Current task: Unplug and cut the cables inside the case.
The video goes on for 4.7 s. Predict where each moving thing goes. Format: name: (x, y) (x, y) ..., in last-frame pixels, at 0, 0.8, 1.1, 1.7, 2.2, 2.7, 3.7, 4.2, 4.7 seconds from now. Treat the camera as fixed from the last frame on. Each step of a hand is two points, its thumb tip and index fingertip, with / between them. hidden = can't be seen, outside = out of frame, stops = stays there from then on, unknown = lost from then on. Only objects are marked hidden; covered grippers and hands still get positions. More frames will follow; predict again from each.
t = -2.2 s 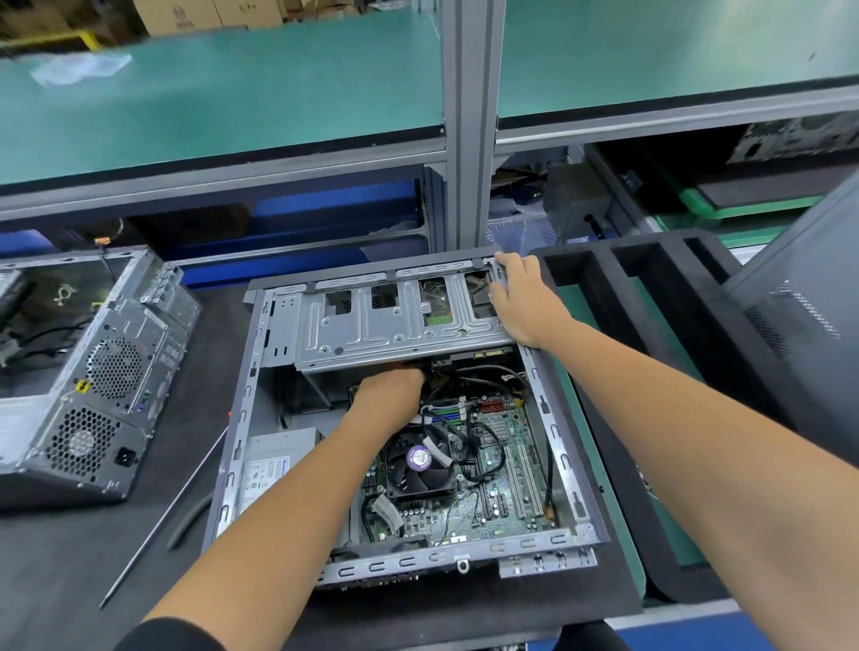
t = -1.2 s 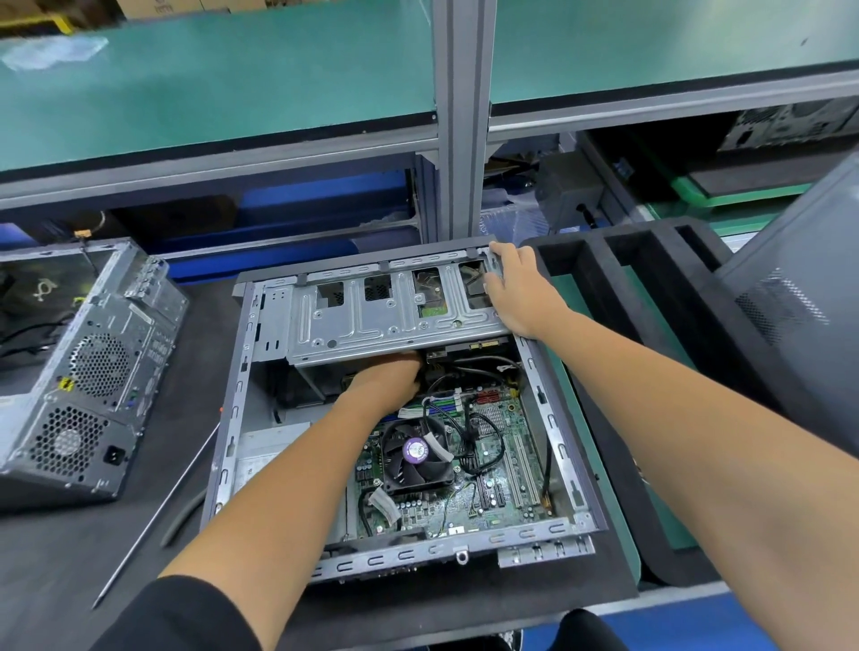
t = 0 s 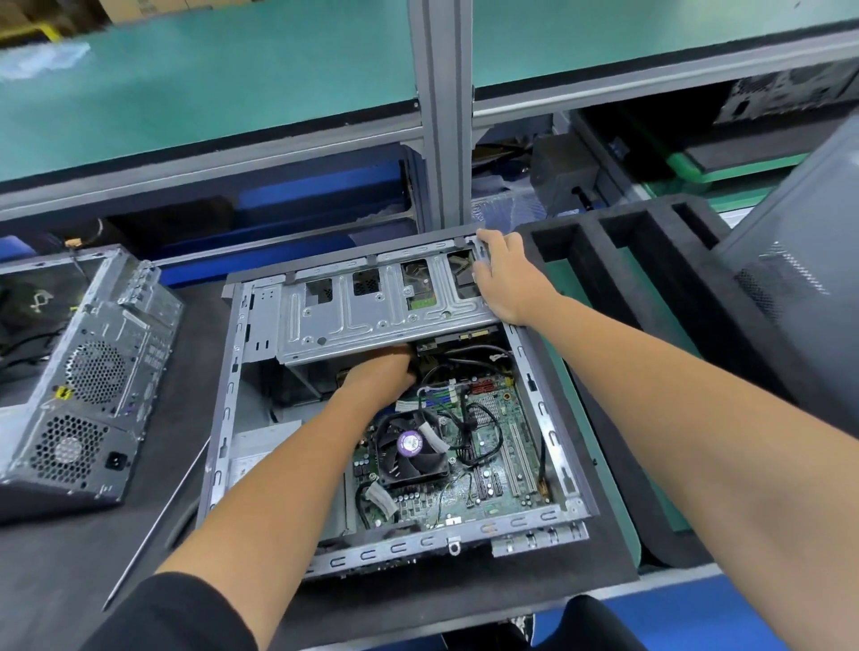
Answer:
black data cable with white label: (464, 432) (464, 432) (464, 432) (464, 432) (441, 423) (406, 283) (405, 265) (406, 315) (294, 352)
white zip tie: hidden hidden hidden hidden (431, 382) (378, 227) (382, 232) (370, 255) (230, 230)
left hand: (406, 374)/(399, 374) (399, 370)/(395, 377) (396, 373)/(387, 382) (427, 389)/(409, 368) (414, 404)/(396, 407) (381, 242)/(378, 257) (338, 208)/(341, 219) (346, 231)/(337, 224) (243, 256)/(285, 281)
right hand: (479, 260)/(481, 233) (481, 259)/(482, 232) (480, 258)/(482, 233) (481, 260)/(482, 244) (436, 258)/(428, 268) (390, 201)/(379, 235) (414, 246)/(403, 269) (380, 261)/(375, 278) (246, 298)/(238, 304)

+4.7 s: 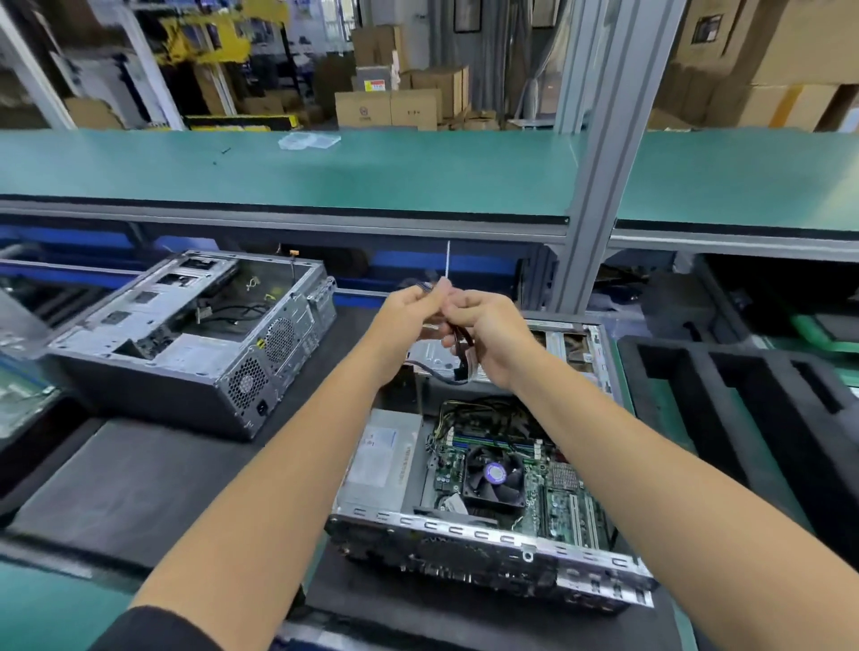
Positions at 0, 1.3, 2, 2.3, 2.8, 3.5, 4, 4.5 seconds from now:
black data cable with white label: (456, 352) (297, 400) (293, 398) (275, 348) (298, 325) (477, 314) (476, 321) (459, 315)
grey-handled cutting pliers: hidden (293, 464) (311, 461) (310, 415) (342, 357) (507, 308) (513, 343) (494, 344)
white zip tie: (447, 263) (320, 372) (311, 378) (292, 327) (326, 306) hidden hidden hidden
left hand: (449, 280)/(461, 305) (300, 367)/(303, 387) (295, 386)/(301, 379) (277, 323)/(285, 322) (308, 294)/(321, 297) (485, 294)/(504, 310) (483, 345)/(496, 322) (460, 305)/(459, 304)
right hand: (439, 307)/(431, 310) (298, 444)/(302, 456) (331, 449)/(342, 442) (309, 408)/(318, 421) (331, 344)/(340, 359) (481, 301)/(502, 330) (490, 344)/(514, 346) (490, 325)/(466, 338)

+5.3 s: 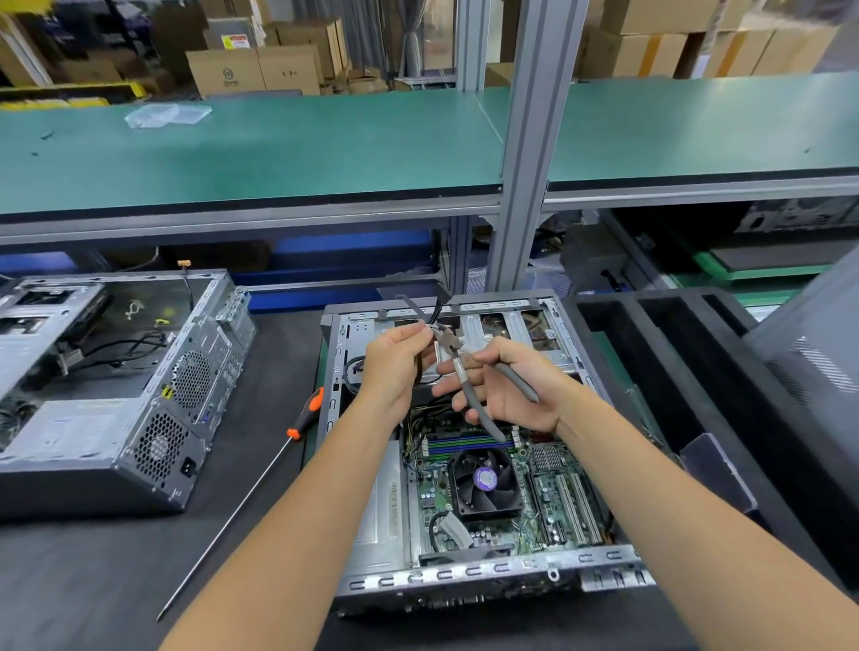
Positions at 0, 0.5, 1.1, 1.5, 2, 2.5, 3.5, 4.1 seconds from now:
black data cable with white label: (429, 336) (419, 333) (421, 293) (430, 289) (432, 289) (439, 294) (474, 296) (570, 322)
grey-handled cutting pliers: (478, 376) (462, 373) (461, 355) (462, 354) (457, 361) (458, 365) (517, 320) (662, 274)
white zip tie: hidden (424, 320) (424, 300) (427, 300) (430, 303) (435, 310) (481, 308) (680, 240)
left hand: (428, 332)/(429, 328) (420, 332)/(424, 322) (418, 308)/(425, 305) (421, 309)/(428, 308) (418, 310)/(428, 310) (428, 316)/(434, 312) (471, 301)/(488, 313) (573, 272)/(590, 297)
right hand: (469, 360)/(439, 374) (454, 359)/(422, 366) (455, 344)/(420, 345) (457, 340)/(424, 340) (443, 344)/(424, 348) (454, 337)/(436, 365) (485, 306)/(474, 315) (626, 291)/(629, 282)

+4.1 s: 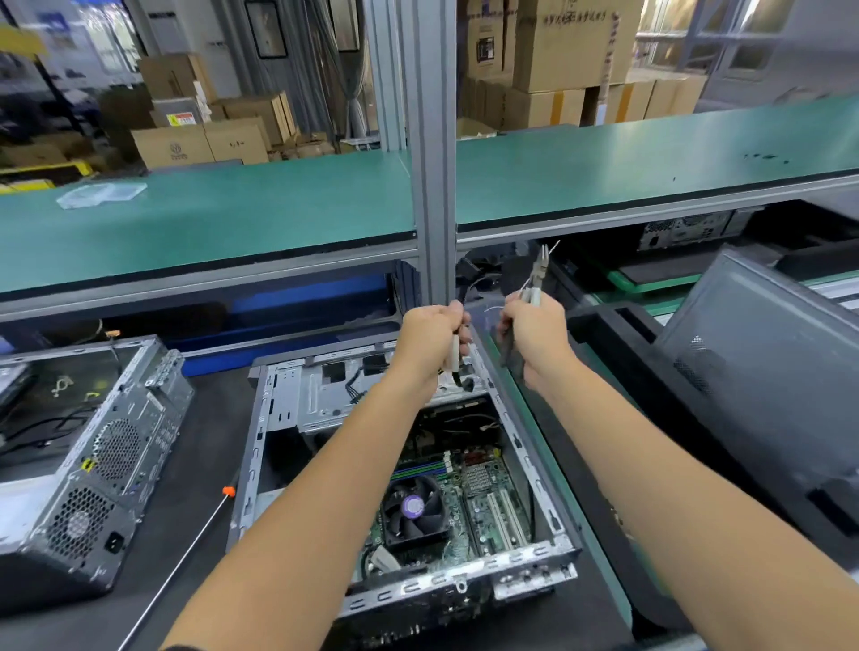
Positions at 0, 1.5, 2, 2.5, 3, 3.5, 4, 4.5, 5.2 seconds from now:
black data cable with white label: (458, 346) (563, 358) (595, 400) (585, 402) (562, 408) (561, 404) (570, 390) stops
grey-handled cutting pliers: (532, 295) (653, 306) (652, 328) (664, 341) (667, 337) (649, 341) (587, 362) (546, 382) (563, 394)
white zip tie: (540, 266) (606, 303) (611, 326) (626, 332) (627, 329) (631, 389) hidden hidden hidden
left hand: (455, 302)/(470, 322) (556, 296)/(572, 307) (608, 352)/(610, 352) (602, 393)/(602, 391) (566, 397)/(561, 392) (602, 370)/(604, 373) (547, 368)/(540, 367) (523, 393)/(520, 393) (545, 377)/(543, 381)
right hand: (508, 313)/(506, 305) (621, 329)/(618, 335) (631, 349)/(623, 353) (640, 355)/(632, 359) (645, 354)/(636, 358) (630, 363)/(622, 367) (553, 376)/(551, 388) (541, 398)/(540, 397) (549, 378)/(552, 383)

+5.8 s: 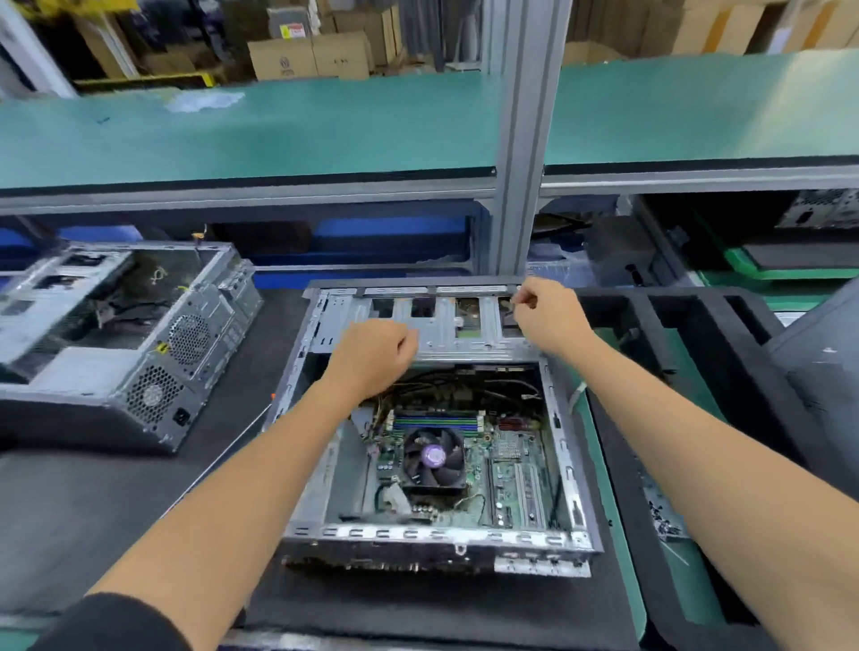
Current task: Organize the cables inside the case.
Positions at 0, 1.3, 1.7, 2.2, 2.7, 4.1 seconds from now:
left hand: (411, 329)/(386, 355) (392, 398)/(380, 409) (435, 418)/(428, 424) (487, 429)/(499, 420) (510, 419)/(517, 421) (523, 418)/(523, 412)
right hand: (525, 303)/(513, 307) (506, 357)/(488, 361) (506, 358)/(492, 363) (504, 358)/(494, 365) (504, 357)/(496, 365) (512, 354)/(501, 358)

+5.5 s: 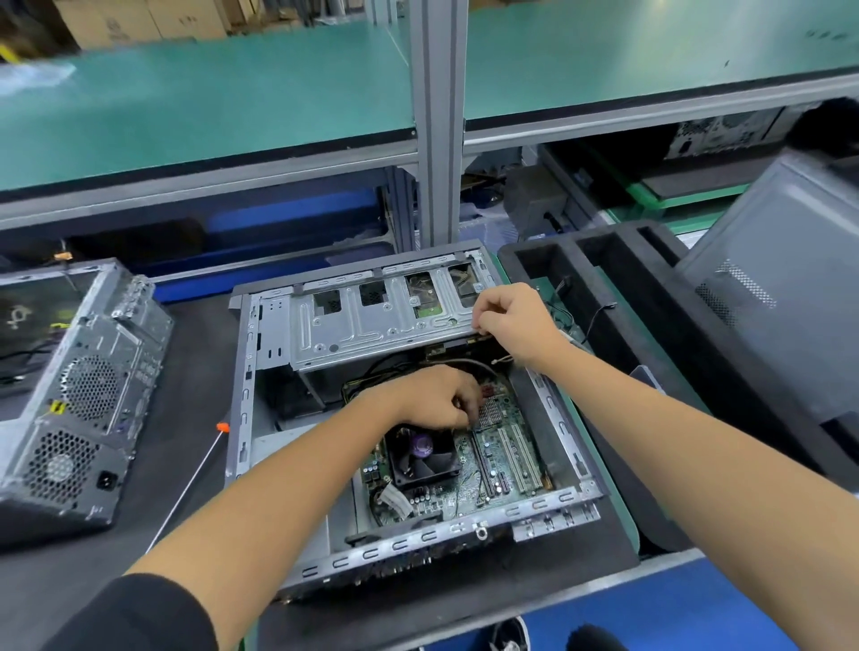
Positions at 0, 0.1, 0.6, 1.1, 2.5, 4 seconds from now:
long black internal cable: (502, 381) (502, 381) (508, 380) (484, 462) (452, 432) (451, 438)
left hand: (463, 417)/(471, 424) (465, 418)/(481, 426) (450, 385)/(453, 387) (483, 425)/(452, 431) (552, 478)/(531, 468) (542, 475)/(525, 470)

